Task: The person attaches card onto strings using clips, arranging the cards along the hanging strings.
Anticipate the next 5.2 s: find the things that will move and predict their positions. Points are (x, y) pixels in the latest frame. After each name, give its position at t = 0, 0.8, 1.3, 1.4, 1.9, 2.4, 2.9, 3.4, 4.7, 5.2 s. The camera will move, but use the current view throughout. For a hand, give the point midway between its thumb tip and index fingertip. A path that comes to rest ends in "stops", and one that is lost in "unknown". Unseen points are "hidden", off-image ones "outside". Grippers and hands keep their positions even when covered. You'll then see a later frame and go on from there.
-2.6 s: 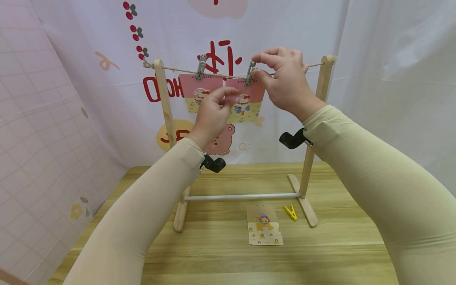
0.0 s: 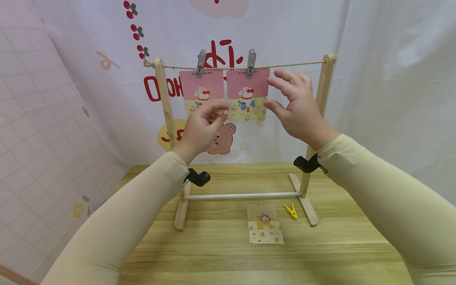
left hand: (228, 112) (231, 133) (235, 151) (237, 155) (243, 174) (250, 194) (253, 211) (256, 223) (255, 230) (253, 224)
right hand: (266, 91) (274, 115) (277, 136) (278, 140) (279, 166) (282, 186) (286, 200) (289, 208) (291, 214) (289, 212)

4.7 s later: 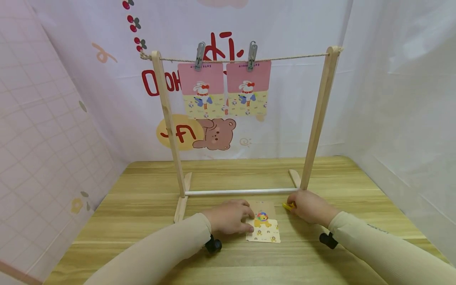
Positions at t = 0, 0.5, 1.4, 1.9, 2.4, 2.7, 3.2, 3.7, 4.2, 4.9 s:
tan lion card: (262, 221) (260, 219) (261, 220) (258, 222) (257, 223) (257, 223) (257, 220) (257, 216) (258, 211) (258, 199)
yellow clothespin: (289, 207) (287, 206) (286, 207) (286, 205) (284, 202) (285, 200) (286, 198) (287, 196) (287, 192) (287, 184)
left hand: (255, 227) (253, 220) (253, 218) (251, 218) (250, 219) (250, 218) (252, 213) (254, 212) (255, 205) (255, 192)
right hand: (291, 211) (289, 208) (287, 209) (285, 208) (284, 204) (285, 203) (287, 200) (288, 198) (288, 194) (289, 186)

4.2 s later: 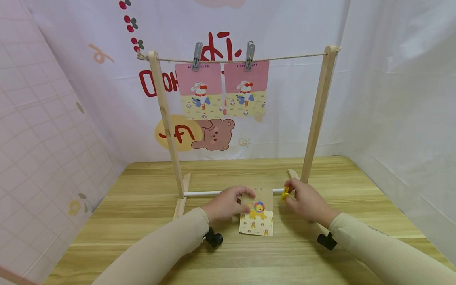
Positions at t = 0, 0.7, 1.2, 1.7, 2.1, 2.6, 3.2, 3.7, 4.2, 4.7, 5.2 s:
tan lion card: (256, 211) (257, 199) (256, 189) (257, 179) (258, 169) (259, 161) (263, 148) (266, 138) (271, 128) (275, 118) (278, 114)
yellow clothespin: (286, 192) (286, 184) (286, 178) (287, 168) (287, 160) (291, 149) (293, 133) (296, 121) (300, 106) (305, 93) (309, 81)
left hand: (254, 205) (254, 192) (254, 183) (254, 173) (255, 164) (257, 154) (260, 142) (263, 131) (267, 120) (272, 111) (274, 107)
right hand: (287, 194) (288, 186) (288, 179) (290, 171) (290, 163) (294, 150) (299, 135) (303, 121) (307, 106) (312, 93) (316, 79)

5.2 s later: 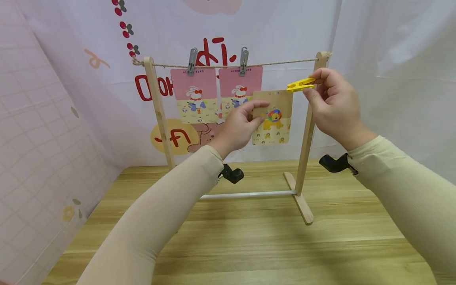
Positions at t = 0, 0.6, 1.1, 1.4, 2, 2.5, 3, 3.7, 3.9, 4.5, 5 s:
tan lion card: (272, 117) (276, 110) (279, 104) (281, 102) (282, 97) stops
yellow clothespin: (301, 85) (302, 70) (301, 58) (298, 55) (295, 52) (294, 56) (293, 58) stops
left hand: (268, 110) (272, 103) (274, 95) (276, 93) (278, 88) stops
right hand: (308, 84) (308, 68) (309, 55) (306, 51) (302, 47) (300, 50) (299, 49) stops

